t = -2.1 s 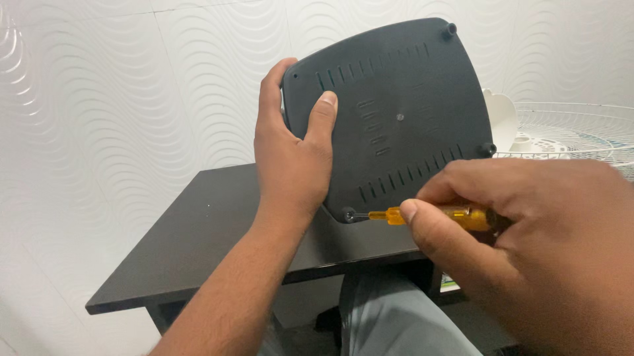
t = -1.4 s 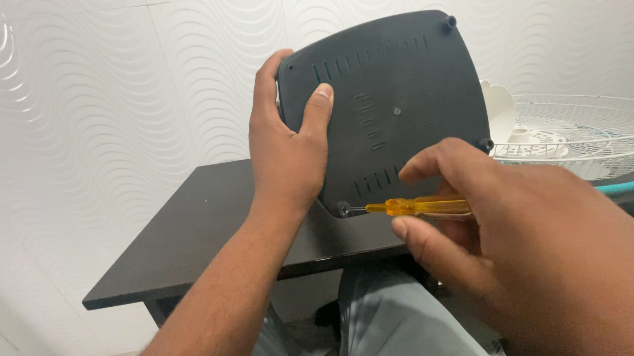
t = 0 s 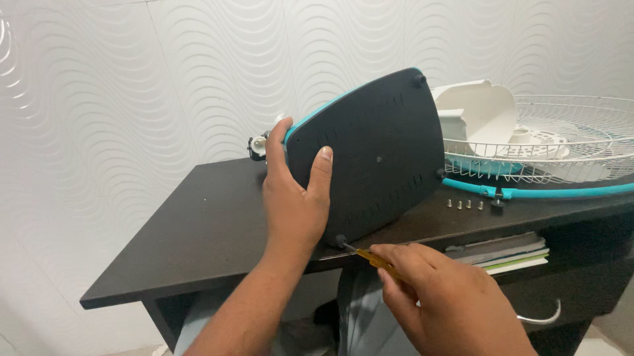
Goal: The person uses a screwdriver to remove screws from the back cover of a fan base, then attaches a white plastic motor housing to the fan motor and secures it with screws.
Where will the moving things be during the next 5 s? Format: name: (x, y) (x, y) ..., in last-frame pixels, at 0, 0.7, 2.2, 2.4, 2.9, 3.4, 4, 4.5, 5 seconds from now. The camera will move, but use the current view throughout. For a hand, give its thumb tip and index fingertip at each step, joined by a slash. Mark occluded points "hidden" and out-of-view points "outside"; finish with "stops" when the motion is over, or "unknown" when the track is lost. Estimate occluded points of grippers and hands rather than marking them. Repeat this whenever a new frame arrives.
yellow-handled screwdriver: (378, 262) (382, 269) (378, 269) (374, 265) (377, 268) (371, 268) (370, 264) (376, 261) (361, 261)
left hand: (327, 149)/(289, 118) (363, 132)/(349, 128) (345, 135)/(336, 137) (343, 136)/(335, 136) (337, 136)/(323, 135) (335, 138)/(324, 137) (331, 139)/(323, 137) (336, 135)/(321, 135) (337, 140)/(328, 138)
right hand: (382, 279)/(380, 252) (383, 282)/(391, 269) (381, 289)/(390, 283) (376, 280)/(386, 272) (378, 276)/(386, 284) (377, 260)/(378, 286) (373, 280)/(386, 278) (359, 268)/(368, 249) (365, 274)/(368, 268)

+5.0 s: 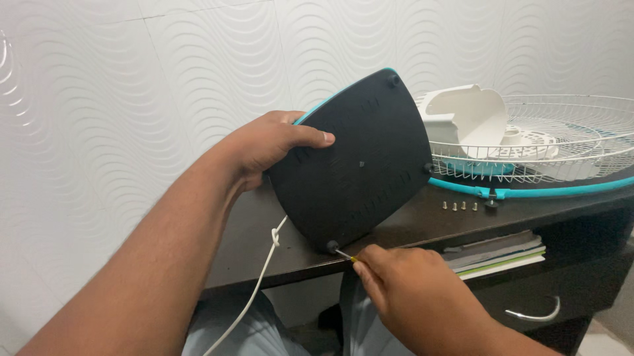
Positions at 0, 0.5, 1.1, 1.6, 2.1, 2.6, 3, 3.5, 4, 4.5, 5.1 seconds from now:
black and teal fan base: (352, 161) (350, 155) (347, 163) (343, 163) (342, 163) (329, 161) stops
yellow-handled screwdriver: (357, 261) (358, 254) (354, 265) (516, 204) (507, 193) (463, 208) (420, 211) (401, 209) (401, 187) (407, 192) (351, 169)
black rubber foot with screw: (491, 206) (491, 206) (491, 206) (468, 203) (447, 201) (427, 199) (405, 206) (359, 219) (364, 207) (379, 220) (313, 185)
left hand: (330, 141)/(322, 138) (325, 138)/(322, 136) (322, 144)/(316, 144) (320, 144)/(316, 135) (315, 139)/(268, 105) (361, 174)/(350, 154) (393, 218)/(394, 227) (362, 213)/(369, 211) (361, 206)/(367, 193) (367, 212)/(370, 205) (272, 155)/(247, 124)
right hand: (360, 273)/(364, 267) (364, 268)/(373, 272) (362, 259)/(355, 279) (490, 216)/(510, 205) (496, 200)/(507, 210) (450, 197)/(434, 207) (406, 210)/(399, 234) (376, 212)/(373, 234) (385, 202)/(378, 210) (407, 211)/(389, 221) (330, 188)/(334, 189)

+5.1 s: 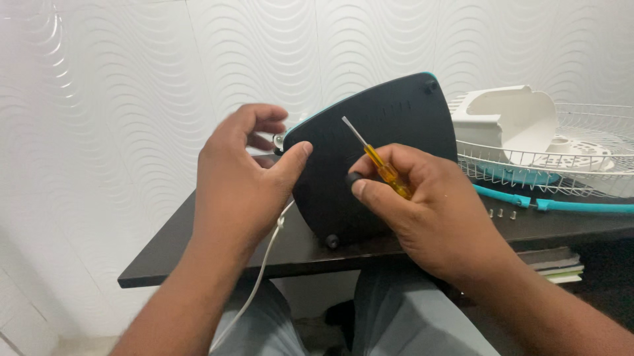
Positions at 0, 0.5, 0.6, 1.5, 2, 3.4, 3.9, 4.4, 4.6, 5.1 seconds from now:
yellow-handled screwdriver: (384, 169) (349, 138) (348, 141) (401, 42) (320, 89) (290, 69) (344, 113) (335, 129) (335, 130) (336, 122)
black rubber foot with screw: (354, 180) (320, 146) (318, 147) (378, 57) (314, 103) (274, 83) (318, 125) (308, 140) stops
left hand: (306, 149)/(283, 117) (311, 154)/(298, 114) (311, 151)/(297, 116) (302, 159)/(299, 119) (301, 156)/(300, 118) (337, 147)/(320, 141) (332, 147)/(327, 128) (328, 154)/(323, 132) (327, 152)/(321, 133) (332, 149)/(321, 136)
right hand: (361, 186)/(364, 188) (325, 149)/(325, 147) (323, 147)/(322, 148) (388, 61)/(385, 55) (322, 106)/(322, 94) (281, 89)/(281, 81) (327, 131)/(325, 129) (320, 142)/(318, 142) (316, 142)/(314, 134) (313, 138)/(316, 108)

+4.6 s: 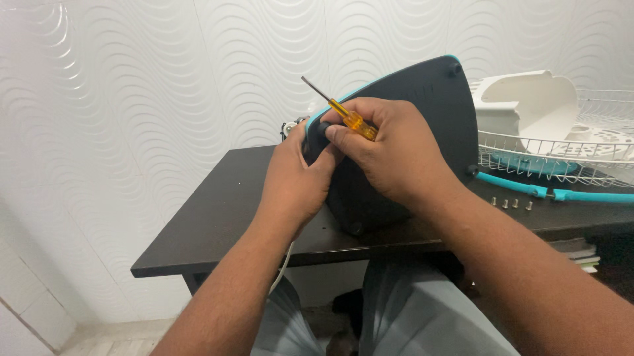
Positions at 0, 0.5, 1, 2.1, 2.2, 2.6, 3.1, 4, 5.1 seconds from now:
yellow-handled screwdriver: (351, 119) (351, 110) (338, 108) (395, 128) (392, 129) (388, 127) (377, 119) (374, 117) (371, 119)
left hand: (342, 141)/(335, 122) (348, 138)/(335, 125) (344, 146)/(331, 133) (329, 136)/(322, 115) (329, 136)/(321, 118) (329, 134)/(320, 120) (331, 130)/(320, 117) (334, 131)/(325, 118) (337, 133)/(324, 123)
right hand: (331, 131)/(328, 123) (328, 126)/(330, 96) (323, 127)/(330, 113) (379, 133)/(380, 124) (376, 134)/(378, 122) (371, 135)/(370, 118) (368, 129)/(364, 113) (354, 119)/(372, 109) (364, 130)/(374, 106)

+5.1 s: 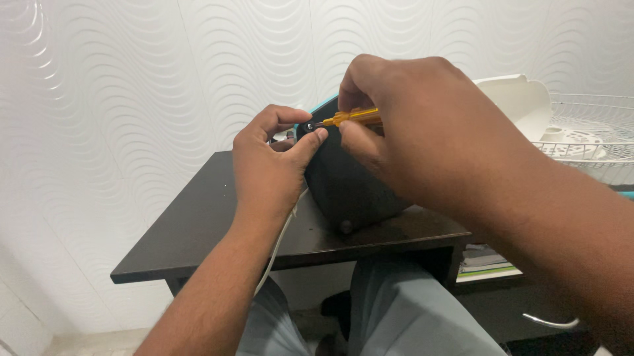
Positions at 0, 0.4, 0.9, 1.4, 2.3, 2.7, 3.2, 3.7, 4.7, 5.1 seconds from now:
black and teal fan base: (373, 153) (375, 151) (374, 152) (376, 151) (377, 152) (377, 150) (375, 149) (374, 147) (366, 134) (342, 120)
yellow-handled screwdriver: (357, 118) (342, 117) (354, 115) (360, 113) (358, 117) (360, 116) (351, 123) (360, 124) (319, 129) (272, 150)
black rubber foot with screw: (308, 127) (308, 127) (308, 127) (309, 126) (310, 127) (311, 127) (310, 126) (308, 125) (280, 143) (251, 168)
left hand: (323, 132)/(310, 122) (321, 134)/(310, 124) (323, 135)/(310, 120) (328, 140)/(310, 114) (324, 142)/(314, 112) (325, 139)/(315, 107) (323, 139)/(312, 107) (336, 154)/(324, 139) (318, 165)/(275, 128) (302, 187)/(270, 153)
right hand: (350, 128)/(359, 104) (340, 105)/(366, 99) (342, 111)/(371, 113) (344, 118)/(368, 108) (360, 126)/(377, 97) (342, 116)/(374, 112) (360, 120)/(401, 143) (354, 129)/(378, 118) (325, 147)/(334, 111) (272, 154)/(284, 145)

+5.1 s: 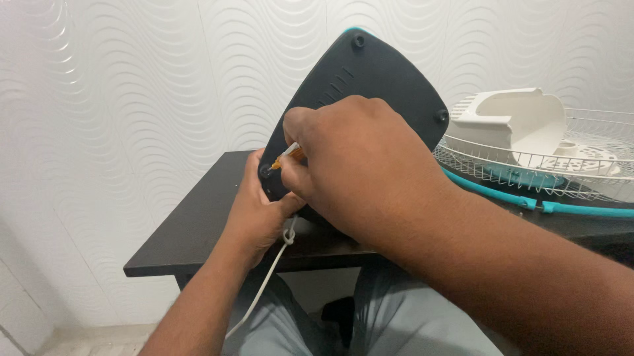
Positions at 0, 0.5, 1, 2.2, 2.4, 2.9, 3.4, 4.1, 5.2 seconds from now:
yellow-handled screwdriver: (290, 156) (294, 165) (322, 168) (297, 169) (286, 170) (287, 162) (290, 154) (283, 155) (273, 164)
left hand: (315, 193)/(283, 158) (307, 191)/(279, 145) (319, 186)/(277, 136) (311, 186)/(275, 133) (313, 188)/(273, 136) (311, 190)/(273, 136) (310, 190)/(273, 136) (314, 185)/(271, 138) (305, 171)/(273, 134)
right hand: (291, 160)/(302, 152) (293, 167)/(313, 168) (316, 183)/(332, 167) (289, 175)/(316, 177) (288, 171)/(325, 190) (285, 170)/(311, 172) (288, 164)/(313, 152) (280, 167)/(302, 154) (271, 179)/(292, 167)

